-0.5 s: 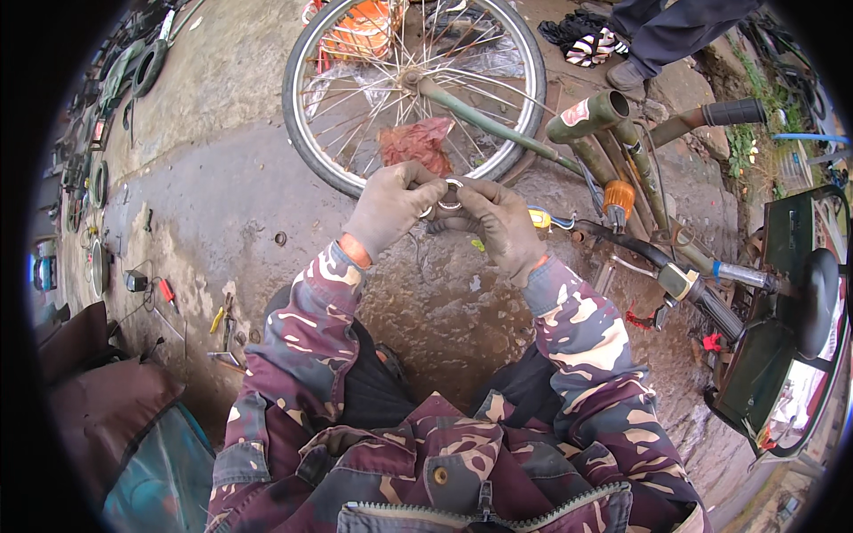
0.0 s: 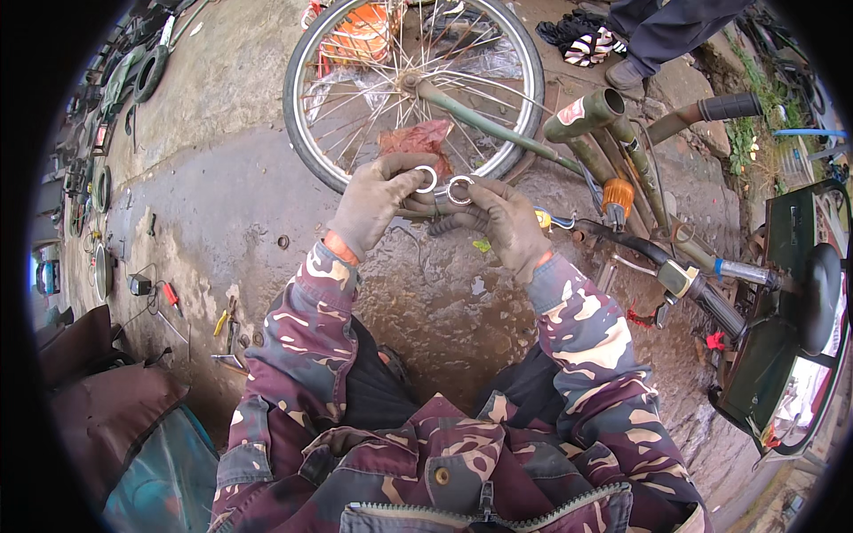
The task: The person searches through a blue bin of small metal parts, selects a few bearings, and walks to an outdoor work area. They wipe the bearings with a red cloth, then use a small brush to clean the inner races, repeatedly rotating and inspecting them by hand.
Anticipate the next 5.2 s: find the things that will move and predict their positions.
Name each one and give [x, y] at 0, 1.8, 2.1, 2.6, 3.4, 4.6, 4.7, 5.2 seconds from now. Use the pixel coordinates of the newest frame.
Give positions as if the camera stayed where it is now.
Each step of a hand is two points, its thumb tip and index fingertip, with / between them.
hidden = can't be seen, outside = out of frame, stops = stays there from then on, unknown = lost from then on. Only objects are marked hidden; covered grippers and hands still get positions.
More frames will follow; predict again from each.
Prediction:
silver bearing ring: [460, 189] [468, 185] [469, 190] [470, 180] [434, 185] [453, 195] [449, 196] [444, 202]
silver bearing ring: [424, 179] [460, 195] hidden hidden hidden hidden hidden hidden
red cloth: [416, 144] [416, 144] [416, 144] [416, 144] [416, 144] [377, 156] [340, 168] [252, 299]
left hand: [423, 173]/[432, 164] [459, 181]/[459, 179] [464, 189]/[461, 184] [423, 162]/[430, 163] [365, 151]/[354, 145] [372, 154]/[359, 150] [330, 159]/[323, 161] [235, 285]/[238, 296]
right hand: [473, 185]/[459, 182] [476, 185]/[465, 179] [481, 189]/[468, 182] [477, 182]/[469, 173] [435, 184]/[432, 177] [457, 193]/[454, 187] [450, 191]/[447, 188] [446, 195]/[438, 196]

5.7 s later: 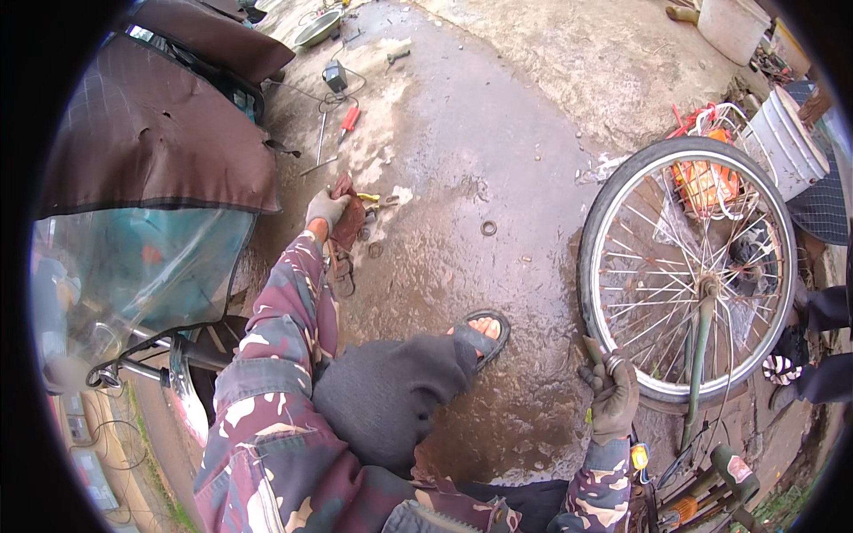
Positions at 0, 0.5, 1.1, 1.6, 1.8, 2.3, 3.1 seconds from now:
silver bearing ring: [614, 364] [615, 359] [613, 503] [804, 136] outside hidden hidden
left hand: [346, 197]/[333, 195] [501, 209]/[499, 201] [591, 532]/[667, 478] unknown
right hand: [621, 358]/[613, 349] [617, 358]/[613, 347] [624, 500]/[615, 465] [838, 204]/[766, 169] unknown

